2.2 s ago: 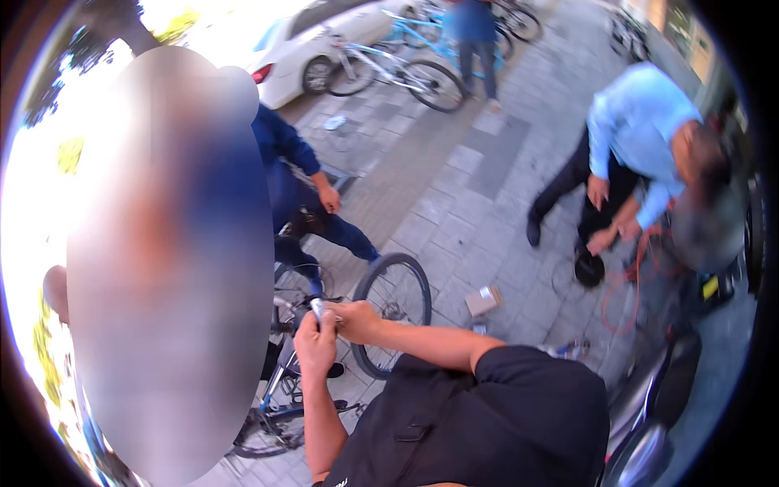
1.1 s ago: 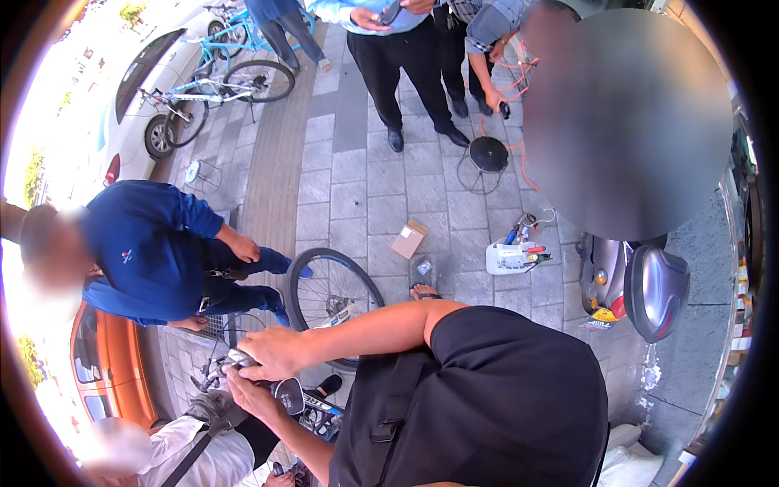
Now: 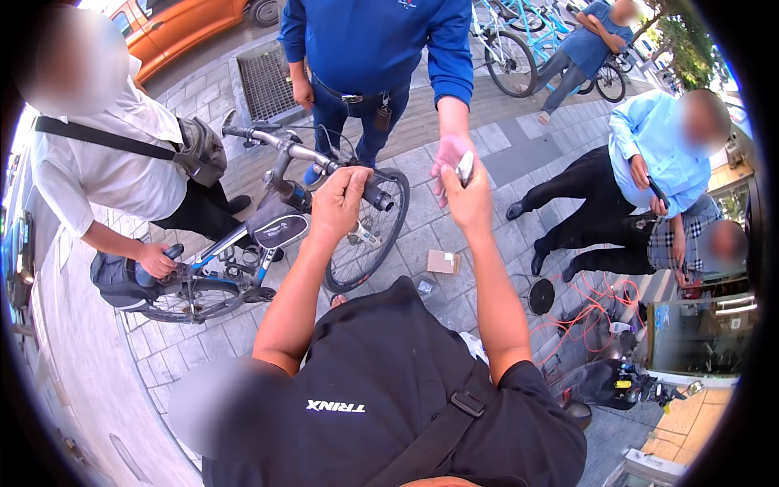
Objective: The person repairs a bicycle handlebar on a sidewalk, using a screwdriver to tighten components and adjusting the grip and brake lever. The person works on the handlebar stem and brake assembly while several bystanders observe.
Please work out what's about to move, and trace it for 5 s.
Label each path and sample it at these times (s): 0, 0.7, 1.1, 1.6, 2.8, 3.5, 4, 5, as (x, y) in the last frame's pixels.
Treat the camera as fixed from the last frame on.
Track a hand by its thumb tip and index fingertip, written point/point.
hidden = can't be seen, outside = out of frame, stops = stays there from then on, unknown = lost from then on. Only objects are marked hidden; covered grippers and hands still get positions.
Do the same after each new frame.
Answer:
silver handlebar bar end: (465, 168) (398, 82) stops
silver hex wrench: hidden (419, 152) (361, 233) (367, 291) (469, 407) (450, 403) (454, 406) (461, 416)
black rubber handlebar grip: (371, 195) (365, 172) stops
left hand: (364, 173)/(367, 174) (306, 195)/(337, 194) (348, 221)/(364, 217) (386, 238)/(392, 249) (503, 349)/(497, 346) (460, 365)/(472, 357) (465, 362)/(472, 356) (432, 357)/(430, 357)
right hand: (447, 166)/(464, 163) (420, 167)/(414, 168) (372, 244)/(377, 224) (417, 304)/(419, 296) (469, 405)/(466, 405) (451, 410)/(451, 409) (456, 412)/(455, 412) (463, 419)/(461, 419)

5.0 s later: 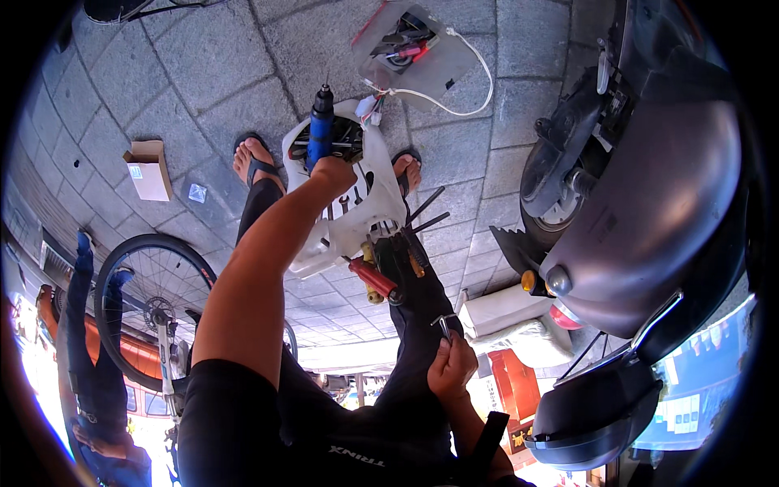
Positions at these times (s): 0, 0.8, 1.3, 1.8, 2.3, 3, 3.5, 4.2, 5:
silver hex wrench: (444, 328) (411, 331) (344, 427) outside (250, 475) (218, 462) hidden hidden hidden
black-handled hex screwdriver: hidden (195, 284) outside outside (232, 481) outside outside outside outside
left hand: (338, 184)/(339, 181) (174, 272)/(196, 262) outside outside (226, 467)/(216, 457) (214, 463)/(217, 461) (192, 479)/(179, 470) (175, 479)/(173, 478) (186, 480)/(183, 479)
right hand: (445, 342)/(449, 332) (415, 353)/(418, 338) (280, 482)/(262, 466) outside (225, 483)/(230, 478) outside outside outside outside

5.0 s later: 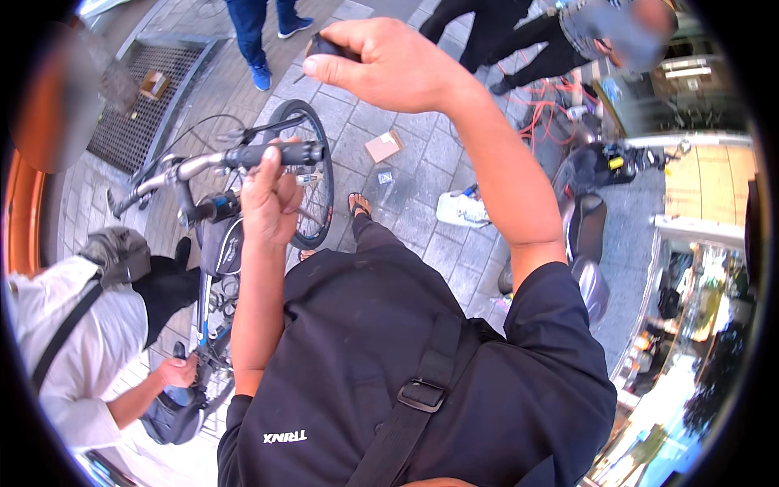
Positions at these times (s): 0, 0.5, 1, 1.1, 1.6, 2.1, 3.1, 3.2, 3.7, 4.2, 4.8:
silver hex wrench: hidden hidden hidden hidden hidden (325, 212) (311, 261) (313, 260) hidden hidden hidden
black-handled hex screwdriver: (329, 50) (500, 48) (488, 63) (487, 66) (456, 71) (255, 114) (275, 147) (272, 149) (240, 171) (248, 175) hidden
black rubber handlebar grip: (278, 155) (274, 162) (260, 168) (260, 168) (268, 172) (277, 160) (295, 214) (296, 214) (297, 210) (306, 217) (302, 226)
left hand: (270, 151)/(288, 144) (260, 162)/(270, 148) (244, 169)/(256, 154) (242, 168)/(255, 155) (253, 164)/(257, 155) (283, 157)/(286, 142) (297, 215)/(301, 190) (296, 216)/(301, 190) (299, 219)/(303, 193) (296, 201)/(305, 196) (293, 209)/(301, 206)
right hand: (316, 69)/(343, 69) (497, 50)/(493, 43) (480, 61)/(478, 57) (479, 63)/(476, 59) (451, 72)/(442, 66) (257, 125)/(255, 119) (276, 160)/(277, 157) (271, 161)/(276, 157) (255, 180)/(281, 170) (263, 190)/(276, 166) (257, 191)/(241, 174)

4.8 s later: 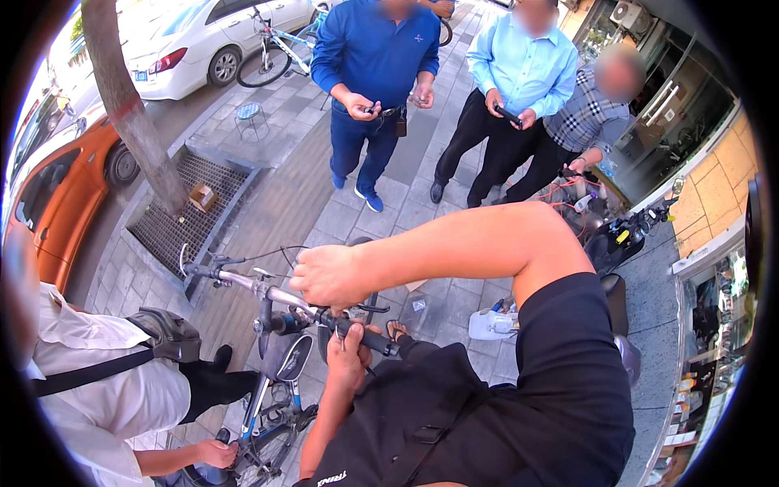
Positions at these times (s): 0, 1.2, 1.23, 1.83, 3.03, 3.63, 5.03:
black-handled hex screwdriver: hidden (306, 293) (306, 293) (283, 280) hidden hidden hidden
black rubber handlebar grip: (365, 337) (364, 348) (363, 350) (343, 345) hidden (345, 350) (347, 341)
left hand: (356, 325)/(361, 324) (341, 331)/(347, 329) (340, 331)/(346, 329) (329, 329)/(335, 327) (318, 331)/(327, 329) (323, 327)/(337, 325) (326, 318)/(340, 315)
right hand: (330, 309)/(317, 295) (322, 311)/(307, 295) (323, 309)/(308, 296) (290, 303)/(289, 289) (291, 339)/(279, 328) (304, 296)/(295, 289) (296, 315)/(276, 313)

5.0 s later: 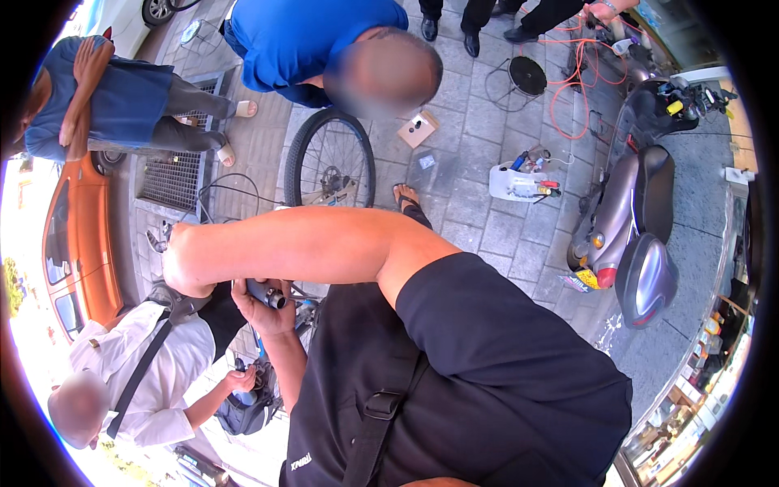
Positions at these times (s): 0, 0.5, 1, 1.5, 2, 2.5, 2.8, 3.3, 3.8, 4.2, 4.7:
silver hex wrench: hidden hidden (314, 311) (312, 318) (319, 312) (342, 280) (337, 272) (333, 277) (330, 282) (327, 285) hidden
black-handled hex screwdriver: hidden hidden (248, 261) (252, 273) (258, 265) (253, 249) (244, 248) (245, 254) (245, 260) (236, 278) (225, 302)
black rubber handlebar grip: (263, 293) (272, 292) (265, 269) (266, 275) (267, 270) (273, 241) (263, 244) (258, 244) (265, 251) (273, 266) (275, 269)
left hand: (235, 276)/(249, 267) (240, 273)/(257, 267) (256, 261)/(282, 260) (259, 265)/(284, 270) (265, 260)/(284, 265) (268, 236)/(290, 233) (260, 237)/(277, 230) (258, 235)/(279, 231) (263, 243)/(279, 237) (264, 256)/(282, 253) (253, 271)/(269, 259)
right hand: (210, 280)/(200, 279) (207, 267)/(212, 252) (243, 280)/(244, 254) (251, 288)/(249, 265) (264, 278)/(278, 262) (255, 260)/(267, 240) (247, 260)/(254, 236) (244, 262)/(253, 234) (251, 276)/(254, 244) (281, 285)/(254, 274) (232, 321)/(231, 305)

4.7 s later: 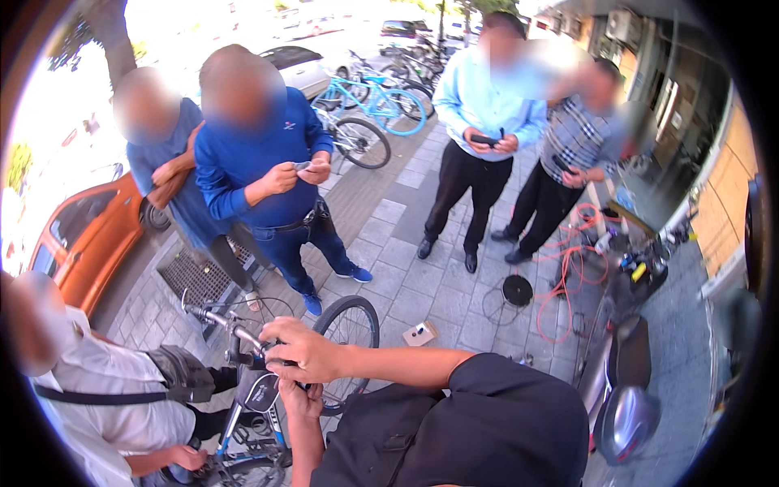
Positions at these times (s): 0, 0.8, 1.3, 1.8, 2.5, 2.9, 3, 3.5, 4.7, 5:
black-handled hex screwdriver: (275, 352) hidden hidden hidden hidden hidden hidden (362, 406) (425, 381) (397, 362)
black rubber handlebar grip: (300, 368) (302, 374) (297, 369) (290, 364) (290, 360) (285, 357) (294, 352) (313, 369) (369, 359) (339, 357)
left hand: (283, 361)/(298, 360) (283, 357)/(299, 359) (281, 352)/(298, 355) (278, 348)/(291, 353) (274, 353)/(298, 356) (256, 342)/(281, 342) (259, 339)/(284, 340) (270, 351)/(284, 344) (273, 343)/(291, 337) (286, 343)/(303, 341)
right hand: (273, 365)/(276, 357) (296, 375)/(310, 342) (290, 368)/(284, 360) (257, 313)/(268, 333) (285, 366)/(303, 384) (296, 374)/(314, 378) (302, 363)/(312, 382) (325, 389)/(349, 383) (391, 375)/(413, 374) (360, 356)/(382, 365)

